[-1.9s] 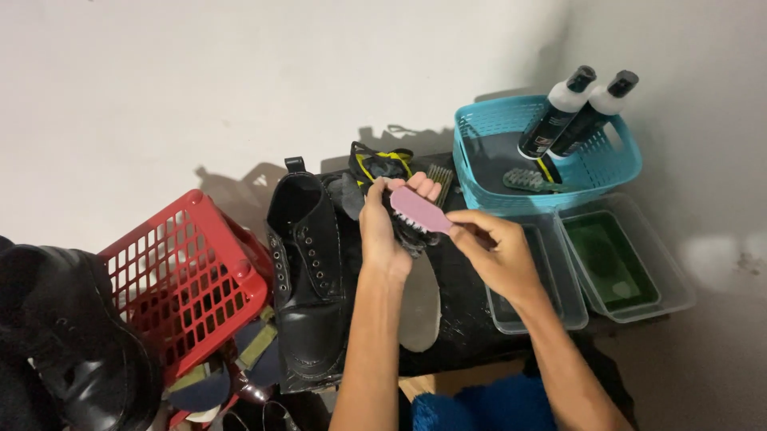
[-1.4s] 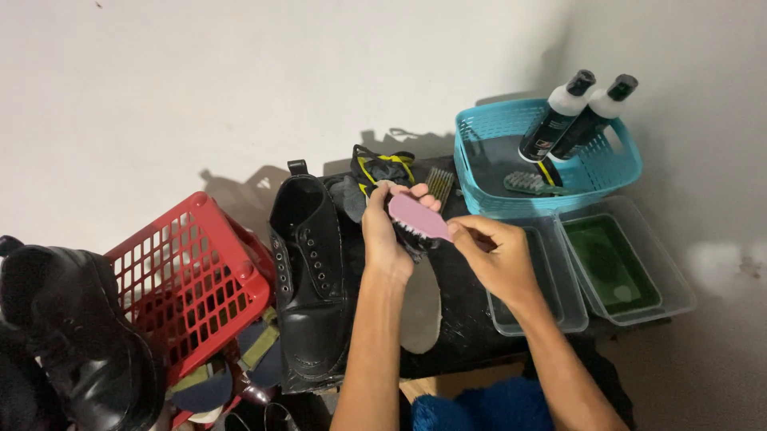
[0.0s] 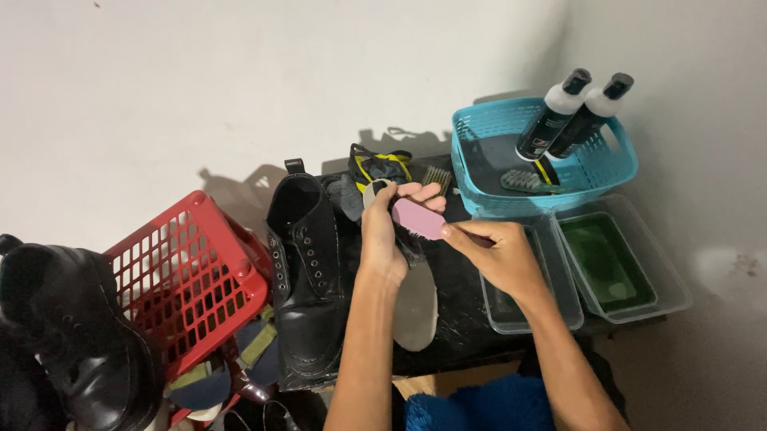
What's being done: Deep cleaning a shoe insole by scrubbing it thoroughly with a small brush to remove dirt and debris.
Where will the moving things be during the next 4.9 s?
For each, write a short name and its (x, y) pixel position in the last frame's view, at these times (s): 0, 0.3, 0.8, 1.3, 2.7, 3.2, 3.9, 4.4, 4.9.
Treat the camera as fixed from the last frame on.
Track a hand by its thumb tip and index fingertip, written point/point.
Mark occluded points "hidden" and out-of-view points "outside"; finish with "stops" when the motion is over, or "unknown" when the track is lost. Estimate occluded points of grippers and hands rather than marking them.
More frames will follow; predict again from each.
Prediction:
pink scrub brush: (433, 225) (433, 226) (440, 221) (439, 247) (443, 232) (443, 258) (440, 237) (434, 246) (508, 224)
bundle of black shoelaces: (404, 237) (403, 235) (405, 232) (397, 223) (398, 236) (390, 226) (392, 232) stops
left hand: (397, 183)/(422, 188) (395, 183)/(418, 189) (403, 182)/(428, 184) (398, 188)/(418, 194) (386, 179)/(413, 200) (378, 178)/(379, 210) (387, 183)/(388, 210) stops
right hand: (448, 230)/(444, 228) (446, 232)/(443, 230) (455, 226)/(450, 225) (456, 245)/(450, 244) (458, 232)/(458, 260) (457, 250)/(465, 276) (456, 236)/(462, 261) (449, 247)/(472, 278) (530, 231)/(548, 264)

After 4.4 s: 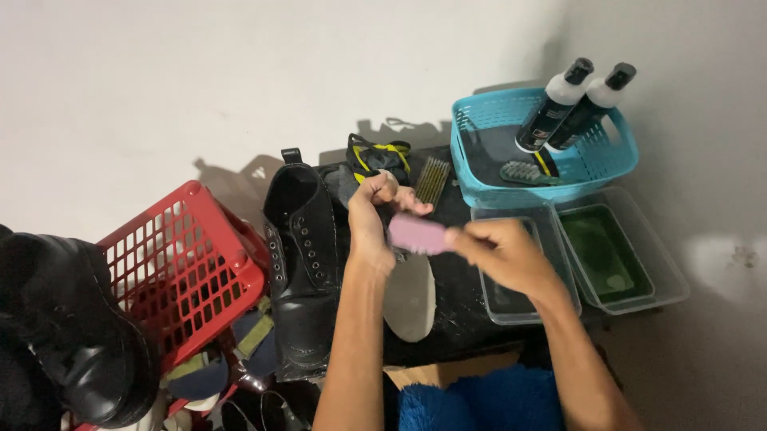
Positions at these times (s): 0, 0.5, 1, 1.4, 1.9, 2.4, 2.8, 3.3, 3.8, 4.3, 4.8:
pink scrub brush: (433, 237) (507, 215) (513, 235) (508, 244) (513, 242) (517, 208) (480, 203) (442, 211) (450, 208) (452, 214) (452, 208)
bundle of black shoelaces: (387, 223) (393, 224) (399, 219) (402, 208) (404, 212) (405, 213) (407, 210) (395, 202) (402, 210) (414, 214) (423, 216)
left hand: (386, 173)/(387, 200) (381, 172)/(385, 199) (387, 178)/(409, 194) (391, 184)/(424, 190) (400, 183)/(411, 173) (406, 173)/(411, 203) (402, 178)/(420, 197) (386, 168)/(404, 180) (397, 177)/(392, 188) (425, 154)/(434, 171) (422, 172)/(412, 186)
right hand: (448, 238)/(471, 269) (530, 222)/(547, 255) (534, 235)/(530, 259) (526, 251)/(518, 268) (532, 249)/(529, 268) (537, 218)/(541, 253) (501, 216)/(495, 238) (462, 223)/(461, 246) (463, 219)/(464, 242) (466, 223)/(468, 248) (466, 217)/(474, 249)

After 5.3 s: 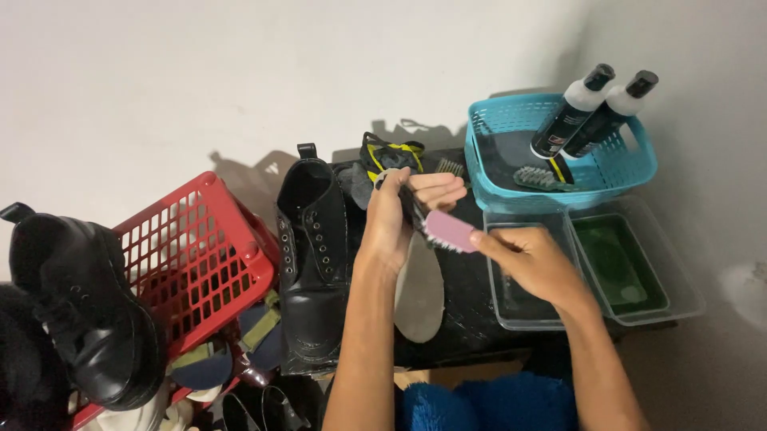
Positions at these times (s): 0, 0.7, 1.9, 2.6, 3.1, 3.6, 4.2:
pink scrub brush: (464, 236) (471, 264) (481, 208) (460, 245) (479, 213) (471, 238) (444, 228)
left hand: (409, 169)/(452, 177) (395, 170)/(441, 174) (411, 174)/(437, 177) (416, 182)/(462, 189) (404, 189)/(432, 191) (391, 169)/(436, 162) (403, 173)/(443, 175)
right hand: (478, 236)/(500, 277) (484, 258)/(509, 294) (500, 209)/(504, 258) (469, 242)/(509, 288) (490, 213)/(507, 268) (482, 237)/(523, 285) (459, 226)/(489, 279)

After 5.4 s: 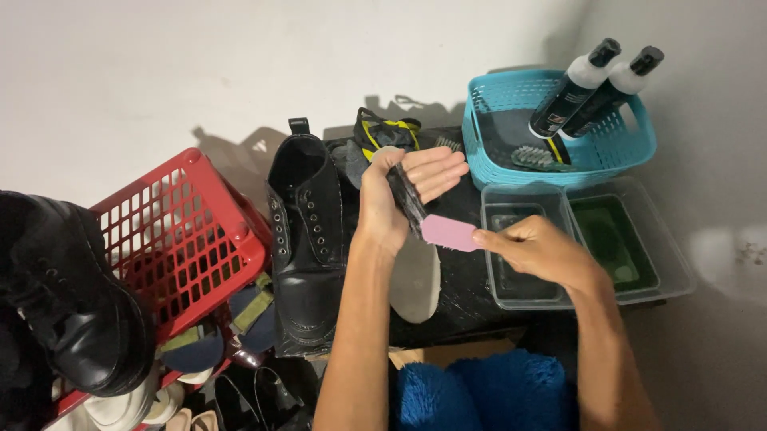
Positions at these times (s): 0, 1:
bundle of black shoelaces: (407, 199) (390, 197)
left hand: (406, 153)/(453, 149) (385, 151)/(424, 156)
right hand: (476, 233)/(523, 275) (474, 240)/(502, 268)

